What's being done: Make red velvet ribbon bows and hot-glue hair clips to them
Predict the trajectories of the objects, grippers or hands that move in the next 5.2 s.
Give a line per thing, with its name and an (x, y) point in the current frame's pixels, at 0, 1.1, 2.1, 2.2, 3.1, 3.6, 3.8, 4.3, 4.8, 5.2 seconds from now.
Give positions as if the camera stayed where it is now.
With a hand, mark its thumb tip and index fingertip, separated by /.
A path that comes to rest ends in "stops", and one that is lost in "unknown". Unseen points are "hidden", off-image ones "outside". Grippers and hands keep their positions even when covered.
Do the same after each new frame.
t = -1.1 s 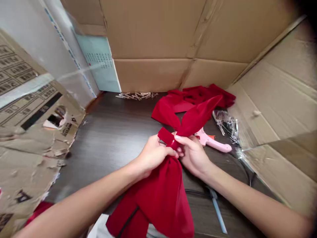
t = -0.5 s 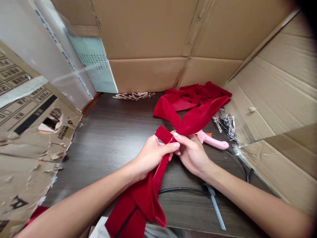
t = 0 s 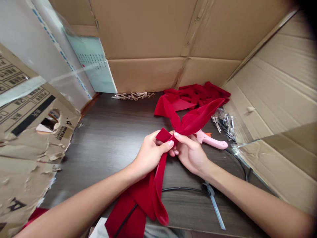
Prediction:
left hand: (180, 141)/(174, 143) (178, 145)/(170, 143) (176, 145)/(169, 147) (175, 145)/(170, 147) (173, 143)/(172, 145) (174, 147)/(174, 146) (172, 148)/(174, 147) (167, 148)/(171, 151) (176, 139)/(168, 151) (172, 141)/(169, 140)
right hand: (173, 134)/(173, 139) (175, 140)/(170, 140) (175, 140)/(176, 135) (175, 140)/(176, 136) (177, 138)/(174, 134) (175, 141)/(175, 140) (174, 140)/(175, 139) (175, 136)/(175, 139) (174, 134)/(171, 135) (171, 141)/(172, 130)

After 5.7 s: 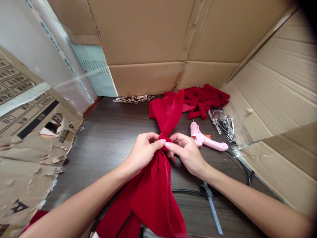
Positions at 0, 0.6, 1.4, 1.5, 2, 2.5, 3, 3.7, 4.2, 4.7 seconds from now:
red velvet ribbon bow: (164, 141) (165, 143) (167, 149) (168, 150) (171, 151) (174, 155) (172, 153) (172, 156) (172, 151) (171, 149)
left hand: (168, 140)/(167, 143) (172, 148)/(167, 147) (170, 145)/(166, 150) (171, 146)/(167, 152) (176, 153)/(179, 147) (178, 160)/(178, 146) (181, 158)/(180, 154) (176, 160)/(177, 160) (175, 153)/(175, 151) (181, 155)/(172, 153)
right hand: (164, 142)/(170, 145) (168, 144)/(170, 148) (169, 150)/(174, 157) (170, 150)/(174, 157) (170, 150)/(177, 161) (175, 156)/(182, 162) (173, 153)/(180, 160) (172, 157)/(172, 161) (173, 155)/(172, 160) (171, 150)/(180, 161)

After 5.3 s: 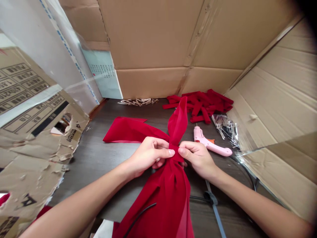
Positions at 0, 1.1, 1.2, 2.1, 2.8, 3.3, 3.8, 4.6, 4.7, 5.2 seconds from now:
red velvet ribbon bow: (174, 151) (174, 152) (172, 151) (172, 154) (171, 160) (172, 164) (168, 160) (165, 152) stops
left hand: (179, 152)/(172, 157) (183, 154)/(178, 155) (181, 152)/(177, 154) (182, 154)/(174, 158) (185, 170)/(175, 165) (180, 175)/(173, 169) (174, 169)/(171, 163) (170, 153)/(168, 153) (171, 152)/(168, 153) (169, 152)/(166, 151)
right hand: (176, 148)/(180, 159) (178, 144)/(183, 159) (178, 144)/(181, 157) (171, 154)/(181, 163) (180, 139)/(170, 151) (202, 101)/(181, 92) (175, 73)/(174, 76) (166, 155)/(167, 153) (167, 154)/(170, 155) (168, 155)/(173, 158)

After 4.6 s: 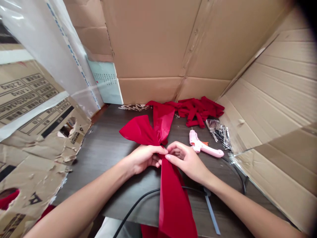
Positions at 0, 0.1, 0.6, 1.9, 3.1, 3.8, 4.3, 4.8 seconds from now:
red velvet ribbon bow: (163, 152) (164, 152) (165, 153) (155, 146) (165, 153) (165, 152) (166, 147) (168, 147)
pink hot glue gun: (202, 146) (202, 146) (202, 146) (194, 147) (204, 146) stops
left hand: (168, 152)/(166, 153) (169, 152)/(167, 153) (167, 152)/(164, 151) (157, 143)/(155, 144) (165, 155)/(166, 156) (166, 152)/(166, 153) (172, 149)/(165, 150) (174, 151)/(171, 146)
right hand: (165, 154)/(166, 153) (166, 154)/(168, 155) (166, 155)/(171, 157) (189, 133)/(181, 128) (163, 157)/(170, 155) (165, 154)/(173, 154) (166, 149)/(169, 149) (169, 146)/(173, 148)

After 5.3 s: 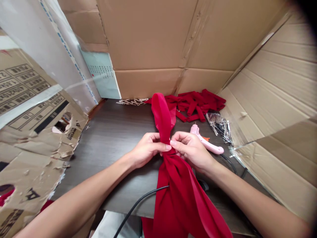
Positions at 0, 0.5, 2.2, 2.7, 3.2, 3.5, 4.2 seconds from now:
red velvet ribbon bow: (167, 145) (169, 145) (164, 140) (164, 136) stops
pink hot glue gun: (204, 141) (204, 141) (217, 116) (230, 128) (219, 141) (218, 140) (220, 142)
left hand: (175, 150)/(174, 144) (175, 148)/(172, 142) (169, 143)/(169, 138) (165, 141)/(167, 133) (166, 143)/(169, 136) (166, 143)/(169, 136) (165, 140)/(169, 136)
right hand: (168, 142)/(174, 145) (169, 139)/(175, 144) (206, 124)/(203, 120) (221, 140)/(208, 138) (212, 155)/(204, 155) (210, 155)/(207, 159) (211, 158)/(214, 165)

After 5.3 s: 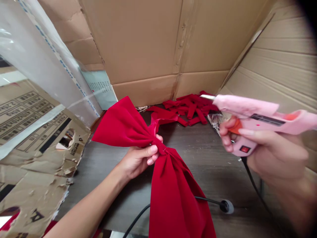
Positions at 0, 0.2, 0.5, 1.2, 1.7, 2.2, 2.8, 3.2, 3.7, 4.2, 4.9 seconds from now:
red velvet ribbon bow: (158, 143) (158, 143) (157, 142) (157, 147) (171, 158) (172, 158) (172, 158) (174, 157) (172, 158) (171, 158) (166, 166)
pink hot glue gun: (255, 120) (235, 114) (201, 136) (201, 142) (210, 145) stops
left hand: (159, 147)/(161, 141) (158, 144)/(161, 141) (159, 145)/(158, 138) (163, 151)/(159, 146) (174, 158)/(171, 158) (172, 159)/(169, 167) (171, 159)/(170, 168) (173, 158)/(170, 167) (172, 160)/(167, 168) (172, 161)/(169, 168) (164, 166)/(173, 149)
right hand: (222, 136)/(213, 134) (206, 139)/(205, 138) (208, 145)/(209, 146) (194, 139)/(191, 138) (173, 160)/(173, 154) (174, 162)/(180, 158) (174, 161)/(181, 158) (174, 159)/(180, 155) (173, 162)/(180, 159) (174, 161)/(178, 159) (183, 120)/(176, 112)

